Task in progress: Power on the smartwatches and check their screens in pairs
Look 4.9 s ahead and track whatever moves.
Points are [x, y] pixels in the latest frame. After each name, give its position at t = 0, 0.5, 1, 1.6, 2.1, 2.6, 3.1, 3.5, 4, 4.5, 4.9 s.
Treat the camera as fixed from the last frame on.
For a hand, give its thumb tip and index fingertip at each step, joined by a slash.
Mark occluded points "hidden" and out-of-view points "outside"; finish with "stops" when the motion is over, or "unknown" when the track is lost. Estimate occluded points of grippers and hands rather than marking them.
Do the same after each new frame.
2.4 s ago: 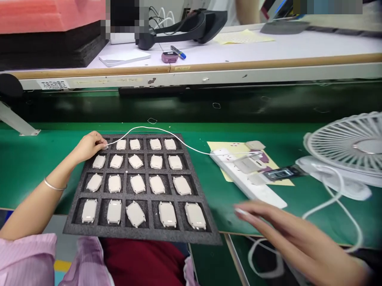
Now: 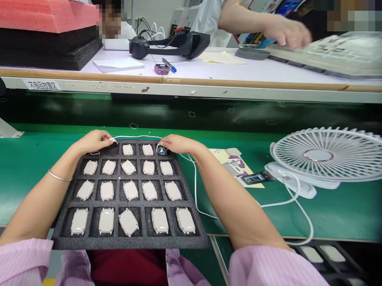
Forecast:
white magnetic charging cable: [156, 137] [156, 137] [146, 137] [152, 132] [164, 137] [163, 135] [165, 136] [152, 137] [147, 144] [151, 142] [151, 140]
white magnetic charging cable: [200, 211] [201, 212] [203, 215] [268, 204] [261, 206] [199, 201] [214, 233] [215, 229] [211, 232] stops
left hand: [117, 144]/[114, 144] [115, 142]/[111, 151] [114, 142]/[109, 151] [131, 154]/[131, 153] [127, 140]/[126, 146] [129, 142]/[129, 147] [130, 143]/[126, 151] [115, 127]/[116, 127] [93, 172]/[92, 173] [89, 169]/[95, 169] [93, 162]/[94, 163]
right hand: [158, 144]/[159, 152] [160, 142]/[156, 145] [150, 153]/[145, 151] [143, 142]/[144, 150] [145, 143]/[144, 150] [162, 153]/[156, 155] [167, 172]/[161, 167] [168, 160]/[162, 161] [162, 163]/[161, 167] [164, 161]/[164, 169] [162, 162]/[165, 170]

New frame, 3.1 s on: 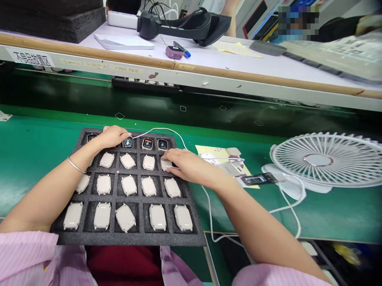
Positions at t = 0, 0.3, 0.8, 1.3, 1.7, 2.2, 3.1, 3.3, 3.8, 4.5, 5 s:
white magnetic charging cable: [168, 130] [154, 130] [149, 136] [153, 135] [154, 133] [154, 132] [148, 134] [148, 137] [147, 137] [152, 135] [150, 134]
white magnetic charging cable: [212, 230] [213, 227] [210, 230] [210, 229] [210, 229] [208, 227] [207, 242] [206, 241] [192, 204] [203, 231] [202, 227]
left hand: [130, 134]/[125, 143] [116, 116]/[116, 116] [89, 164]/[87, 165] [84, 160]/[91, 160] [89, 153]/[90, 155] [93, 151]/[90, 158] [93, 160]/[93, 158] [86, 161]/[94, 153] [79, 162]/[93, 153] [92, 152]/[86, 161] [91, 151]/[86, 160]
right hand: [168, 168]/[161, 162] [170, 155]/[163, 156] [163, 158]/[162, 162] [165, 156]/[164, 165] [164, 157]/[165, 165] [164, 154]/[160, 155] [148, 167]/[143, 159] [149, 166]/[144, 158] [145, 159]/[142, 162] [143, 156]/[145, 162] [141, 152]/[135, 155]

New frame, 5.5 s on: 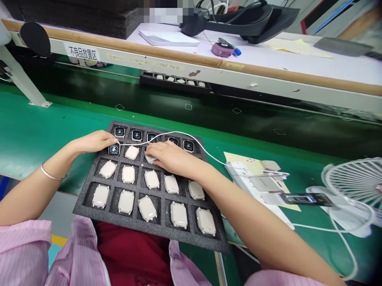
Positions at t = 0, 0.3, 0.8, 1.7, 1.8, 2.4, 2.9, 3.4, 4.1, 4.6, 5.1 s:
white square smartwatch: [114, 149] [114, 149] [114, 148] [113, 148] [113, 150] [113, 152] [113, 153] [112, 154] [195, 151] [220, 174] [215, 175]
white magnetic charging cable: [178, 133] [178, 133] [179, 132] [175, 131] [174, 133] [173, 134] [174, 134] [176, 135] [175, 132] [183, 136] [187, 144]
white magnetic charging cable: [304, 226] [309, 232] [305, 230] [288, 217] [287, 221] [289, 224] [288, 221] [289, 219] [237, 215] [264, 224] [282, 246]
left hand: [121, 142]/[111, 150] [120, 141]/[112, 149] [120, 140]/[114, 148] [119, 141]/[118, 147] [118, 145]/[118, 149] [115, 146]/[113, 152] [115, 143]/[117, 146] [115, 160]/[119, 146] [117, 132]/[117, 134] [126, 146]/[120, 145] [117, 169]/[113, 169]
right hand: [154, 161]/[147, 158] [153, 149]/[146, 152] [153, 148]/[149, 155] [133, 155]/[131, 151] [133, 156]/[133, 154] [144, 147]/[140, 154] [142, 148]/[140, 154] [135, 150]/[130, 152] [202, 150]/[202, 157] [228, 175]/[228, 180] [222, 175]/[215, 174]

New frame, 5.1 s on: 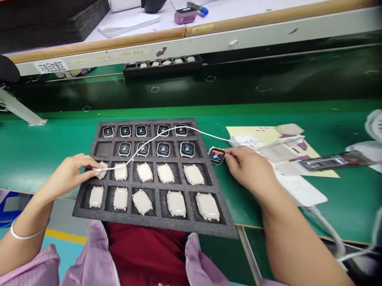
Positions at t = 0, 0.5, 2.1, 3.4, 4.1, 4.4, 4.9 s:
white square smartwatch: [217, 156] [214, 153] [103, 147] stops
white square smartwatch: [121, 172] [121, 172] [121, 172] [115, 163] [121, 170] stops
white magnetic charging cable: [170, 130] [158, 134] [145, 135] [173, 118] [175, 119] [175, 119] [172, 121]
white magnetic charging cable: [305, 223] [340, 252] [235, 215] [323, 185] [318, 185] [316, 185] [277, 190]
left hand: [103, 170]/[103, 169] [97, 174]/[104, 168] [102, 164]/[96, 174] [118, 161]/[117, 160] [125, 163]/[127, 165] [125, 162]/[126, 166] [125, 162]/[125, 170]
right hand: [224, 154]/[217, 155] [226, 151]/[216, 152] [181, 151]/[182, 154] [203, 165]/[198, 168] [203, 164]/[199, 170] [205, 160]/[202, 168] [179, 172]/[174, 179]

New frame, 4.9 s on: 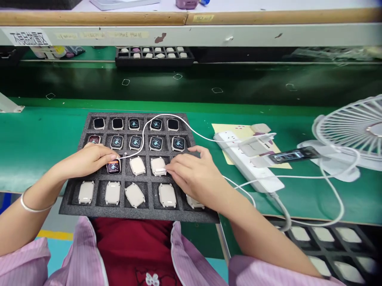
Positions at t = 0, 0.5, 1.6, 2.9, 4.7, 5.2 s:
white magnetic charging cable: [167, 114] [171, 113] [176, 110] [169, 113] hidden hidden
white magnetic charging cable: [257, 180] [243, 183] [204, 162] [281, 183] [302, 195] [303, 198]
left hand: [118, 156]/[117, 164] [138, 165]/[137, 166] [142, 156]/[142, 159] [140, 156]/[137, 164] unknown
right hand: [172, 166]/[167, 172] [171, 159]/[166, 163] [216, 147]/[206, 137] [176, 162]/[169, 162] [210, 190]/[201, 195] [209, 187]/[202, 194]

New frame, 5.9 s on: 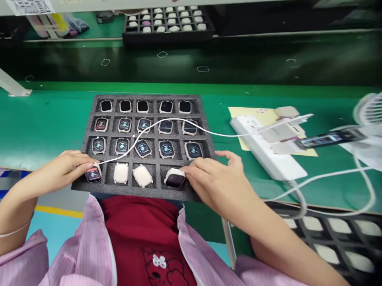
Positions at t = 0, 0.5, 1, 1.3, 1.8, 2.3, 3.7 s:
white square smartwatch: [121, 173] [121, 173] [122, 176] [122, 178] [119, 183] [118, 180] [117, 159]
white square smartwatch: [143, 176] [143, 176] [143, 176] [143, 176] [143, 176] [143, 176] [142, 160]
white magnetic charging cable: [176, 119] [174, 122] [183, 110] [183, 109] [178, 118] [170, 121] [180, 102]
white magnetic charging cable: [304, 183] [296, 187] [314, 180] [315, 183] [311, 185] [276, 189] [298, 186]
left hand: [96, 165]/[101, 169] [93, 160]/[91, 161] [117, 173]/[122, 177] [120, 170]/[117, 176] [122, 188]/[106, 183] [118, 188]/[118, 190] [120, 148]/[123, 155]
right hand: [190, 170]/[183, 176] [182, 165]/[179, 173] [183, 167]/[180, 175] [181, 166]/[179, 174] [190, 162]/[182, 169] [160, 173]/[153, 180] [151, 150]/[149, 156]

